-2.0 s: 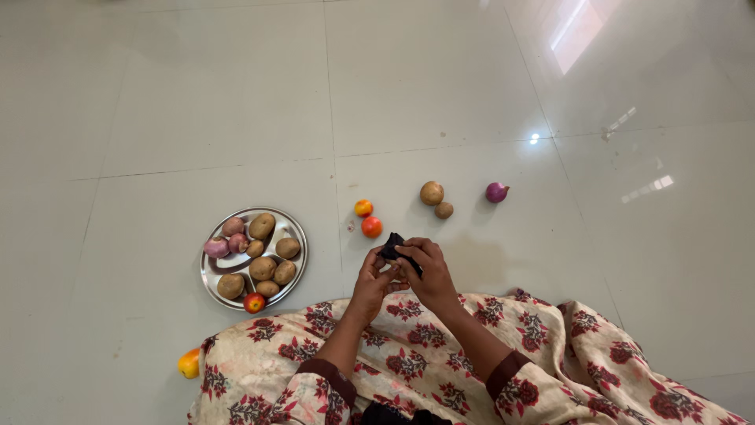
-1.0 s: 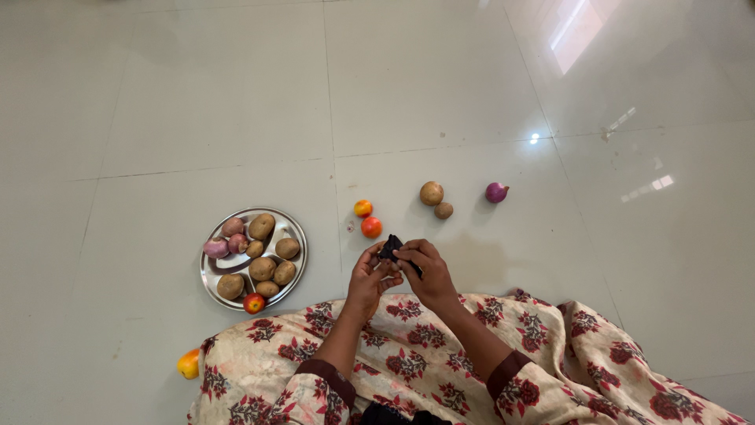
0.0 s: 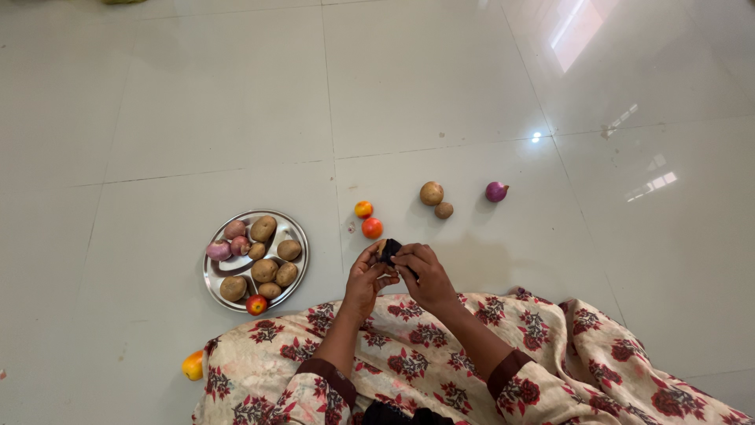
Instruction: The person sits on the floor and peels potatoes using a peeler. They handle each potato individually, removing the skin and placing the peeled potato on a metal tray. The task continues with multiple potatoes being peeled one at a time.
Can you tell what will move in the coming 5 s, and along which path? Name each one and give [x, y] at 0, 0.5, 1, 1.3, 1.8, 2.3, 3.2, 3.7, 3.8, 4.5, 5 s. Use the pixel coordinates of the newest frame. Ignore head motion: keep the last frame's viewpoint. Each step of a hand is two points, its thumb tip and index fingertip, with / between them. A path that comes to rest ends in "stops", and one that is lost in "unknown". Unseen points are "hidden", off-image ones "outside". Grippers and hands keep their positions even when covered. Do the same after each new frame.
oval brown potato: [382, 250] [393, 265] [397, 265] [393, 265] [401, 268] [383, 250] [385, 249] [392, 264] [386, 252] [400, 264] [386, 246]
left hand: [383, 260]/[385, 242] [397, 273]/[393, 245] [397, 267]/[391, 243] [390, 265]/[387, 245] [398, 269]/[396, 247] [383, 257]/[379, 243] [390, 259]/[388, 238] [391, 260]/[389, 242] [385, 255]/[383, 240] [399, 267]/[396, 245] [385, 255]/[381, 235]
right hand: [398, 267]/[394, 260] [401, 262]/[406, 254] [411, 258]/[409, 246] [400, 263]/[397, 246] [410, 258]/[404, 247] [401, 263]/[399, 254] [403, 261]/[402, 250] [404, 260]/[397, 249] [404, 263]/[396, 252] [412, 255]/[403, 245] [405, 263]/[399, 251]

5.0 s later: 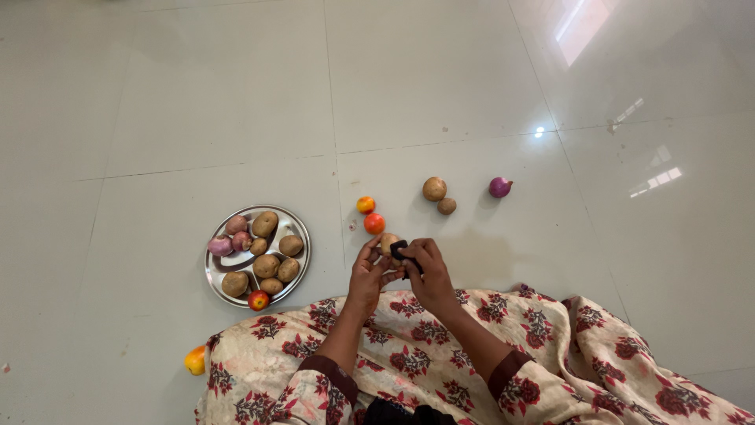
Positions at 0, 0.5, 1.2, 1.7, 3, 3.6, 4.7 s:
oval brown potato: [388, 246] [400, 263] [404, 263] [384, 251] stops
left hand: [387, 254]/[383, 234] [398, 265]/[393, 246] [396, 267]/[399, 244] [383, 255]/[379, 240] [390, 260]/[387, 236] [383, 253]/[380, 237] [387, 256]/[386, 239]

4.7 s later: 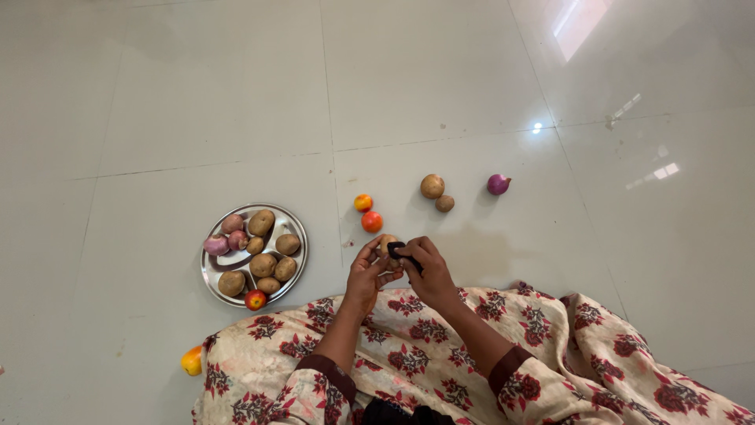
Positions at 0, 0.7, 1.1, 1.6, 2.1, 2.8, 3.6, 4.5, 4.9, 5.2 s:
oval brown potato: [387, 248] [384, 250] [394, 258] [394, 256] [388, 250] [391, 253] [403, 259] [410, 264] [383, 241] [389, 244]
left hand: [386, 254]/[384, 237] [384, 253]/[382, 240] [388, 260]/[391, 240] [390, 259]/[387, 240] [382, 253]/[384, 237] [388, 255]/[386, 239] [403, 271]/[399, 242] [409, 278]/[405, 247] [388, 258]/[375, 232] [395, 262]/[385, 231]
right hand: [404, 260]/[399, 250] [401, 261]/[397, 251] [408, 256]/[403, 248] [406, 255]/[401, 247] [406, 254]/[403, 246] [405, 255]/[400, 245] [412, 249]/[407, 240] [415, 247]/[409, 240] [399, 260]/[393, 251] [405, 255]/[400, 245]

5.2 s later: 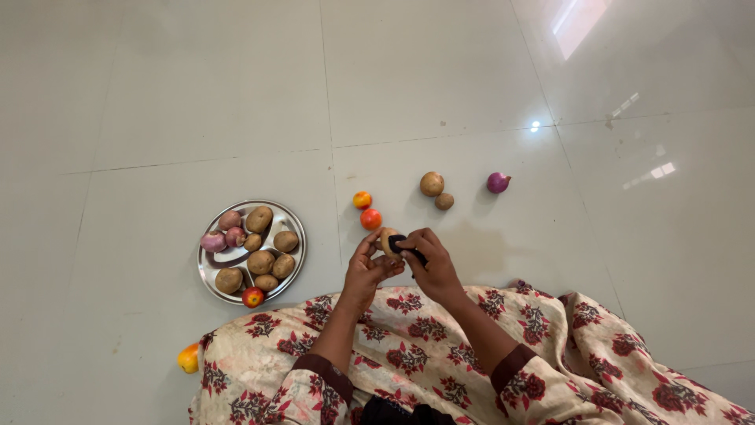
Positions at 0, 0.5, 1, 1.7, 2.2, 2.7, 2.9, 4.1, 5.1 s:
oval brown potato: [388, 242] [401, 255] [387, 240] [401, 257] [386, 242] [399, 256] stops
left hand: [394, 260]/[384, 228] [401, 270]/[395, 237] [393, 261]/[381, 231] [404, 273]/[395, 239] [396, 261]/[380, 231] [402, 273]/[394, 239] [401, 268]/[391, 237] [402, 269]/[392, 236] [406, 275]/[400, 239]

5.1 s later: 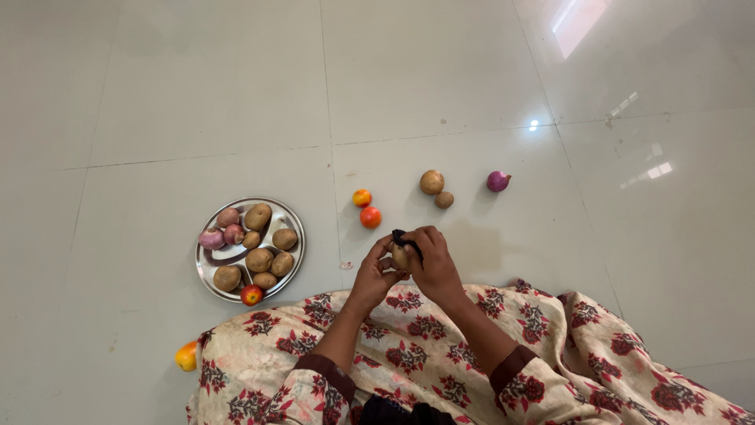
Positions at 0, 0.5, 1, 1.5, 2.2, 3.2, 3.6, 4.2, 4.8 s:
oval brown potato: [400, 255] [376, 245] [397, 250] [380, 241] [398, 255] [399, 259] [389, 247] [400, 261] [387, 247]
left hand: [405, 273]/[400, 237] [392, 256]/[371, 236] [400, 267]/[391, 232] [390, 257]/[371, 226] [396, 258]/[397, 231] [397, 260]/[394, 234] [386, 249]/[385, 235] [394, 259]/[399, 244] [382, 247]/[380, 236]

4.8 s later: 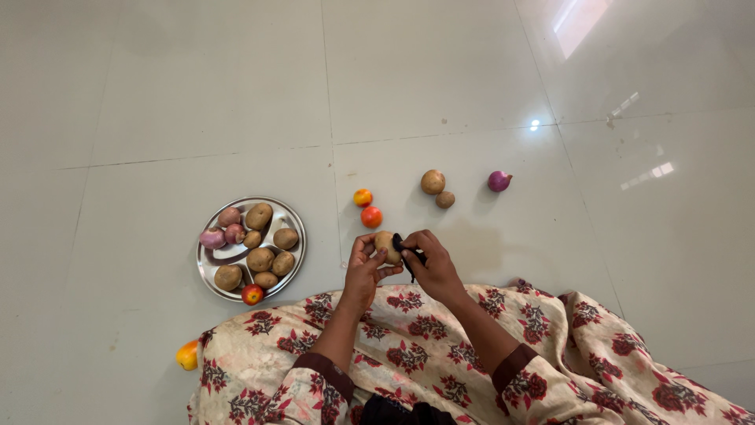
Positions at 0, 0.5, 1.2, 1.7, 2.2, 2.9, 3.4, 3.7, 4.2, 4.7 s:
oval brown potato: [387, 247] [400, 260] [386, 246] [400, 262] [388, 250] [398, 260] [385, 246] [392, 256] [386, 261] [381, 247]
left hand: [383, 247]/[380, 236] [394, 257]/[400, 242] [382, 245]/[382, 235] [394, 257]/[401, 244] [388, 249]/[386, 238] [395, 254]/[393, 236] [381, 242]/[380, 240] [382, 243]/[390, 238] [375, 243]/[378, 238] [372, 244]/[372, 242]

